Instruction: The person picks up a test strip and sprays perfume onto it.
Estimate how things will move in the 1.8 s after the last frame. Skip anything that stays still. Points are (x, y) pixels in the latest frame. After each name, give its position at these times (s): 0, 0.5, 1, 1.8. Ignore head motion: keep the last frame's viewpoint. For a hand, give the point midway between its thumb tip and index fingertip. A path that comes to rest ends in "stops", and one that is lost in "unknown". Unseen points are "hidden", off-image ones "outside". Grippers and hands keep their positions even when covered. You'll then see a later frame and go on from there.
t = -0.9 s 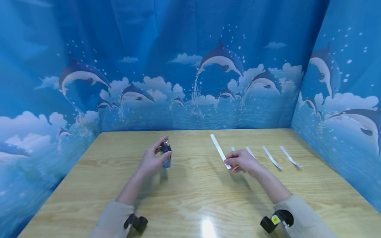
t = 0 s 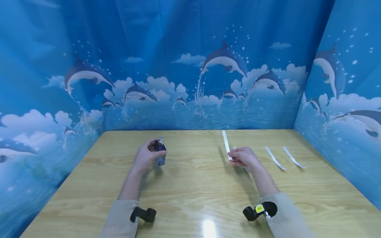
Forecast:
dark glass perfume bottle: (160, 153) (157, 155) (158, 160) (157, 162)
white paper test strip: (227, 145) (223, 155) stops
left hand: (162, 145) (156, 147) (157, 153) (157, 157)
right hand: (229, 154) (224, 162) (225, 164) (225, 165)

